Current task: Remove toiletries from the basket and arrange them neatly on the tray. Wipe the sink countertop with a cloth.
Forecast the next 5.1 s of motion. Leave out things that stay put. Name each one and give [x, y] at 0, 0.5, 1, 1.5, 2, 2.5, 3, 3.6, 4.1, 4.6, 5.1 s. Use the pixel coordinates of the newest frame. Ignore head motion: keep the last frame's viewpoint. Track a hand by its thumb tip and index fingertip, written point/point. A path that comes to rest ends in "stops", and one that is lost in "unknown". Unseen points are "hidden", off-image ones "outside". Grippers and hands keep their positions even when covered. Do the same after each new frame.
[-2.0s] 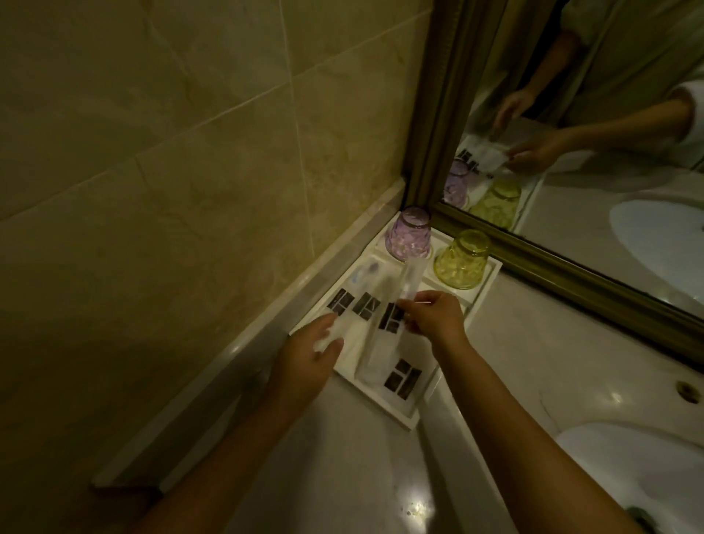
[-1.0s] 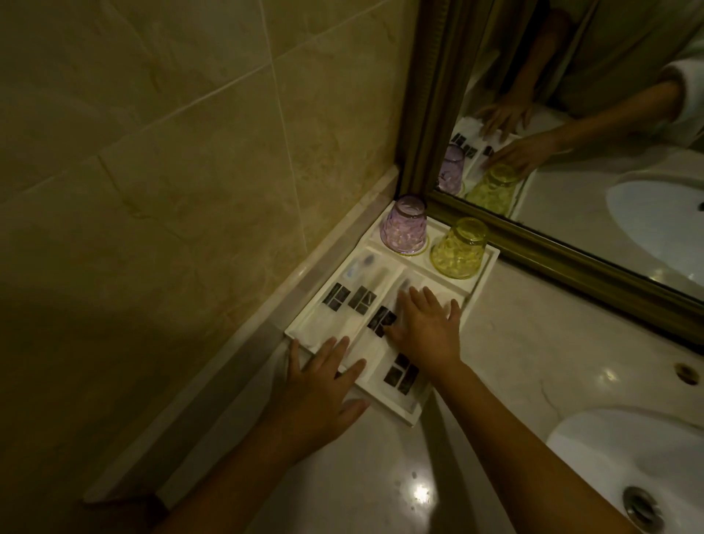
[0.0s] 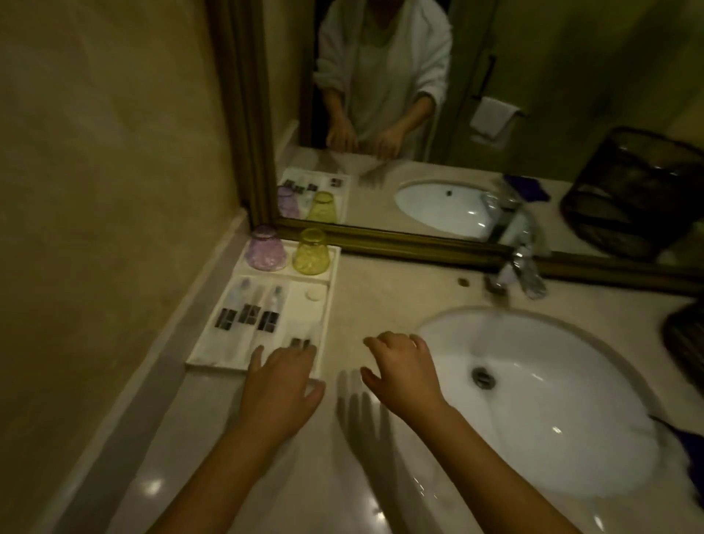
purple cloth: [693, 462] [693, 462] [693, 462] [693, 462] [699, 504] [702, 514] outside [622, 528] outside outside outside
left hand: [329, 377]/[319, 341] outside/[535, 467] outside outside outside outside outside outside/[627, 490] [410, 485]/[396, 436] [381, 483]/[377, 440] [386, 485]/[376, 439]
right hand: [365, 368]/[369, 342] outside/[624, 494] outside outside outside outside outside outside/[666, 489] outside/[639, 485] [582, 518]/[610, 488] outside

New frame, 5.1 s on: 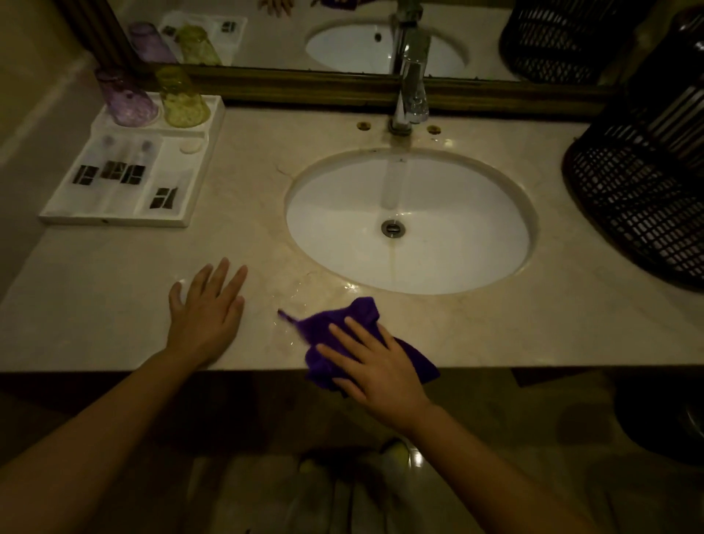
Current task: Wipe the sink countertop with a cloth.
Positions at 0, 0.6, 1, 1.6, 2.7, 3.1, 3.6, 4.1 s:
purple cloth: [361, 346] [389, 331] [300, 298] [260, 332] [275, 357] [296, 429] [482, 507] [666, 416]
left hand: [240, 296]/[239, 265] [203, 308]/[200, 274] [203, 308]/[198, 272] [258, 332]/[257, 282] [255, 378]/[264, 343] [279, 442]/[289, 405] [457, 499]/[465, 459] [655, 391]/[659, 371]
right hand: [334, 376]/[323, 340] [363, 309]/[381, 277] [268, 280]/[283, 249] [285, 340]/[286, 304] [301, 383]/[286, 357] [328, 440]/[310, 414] [513, 513]/[498, 483] [699, 423]/[693, 403]

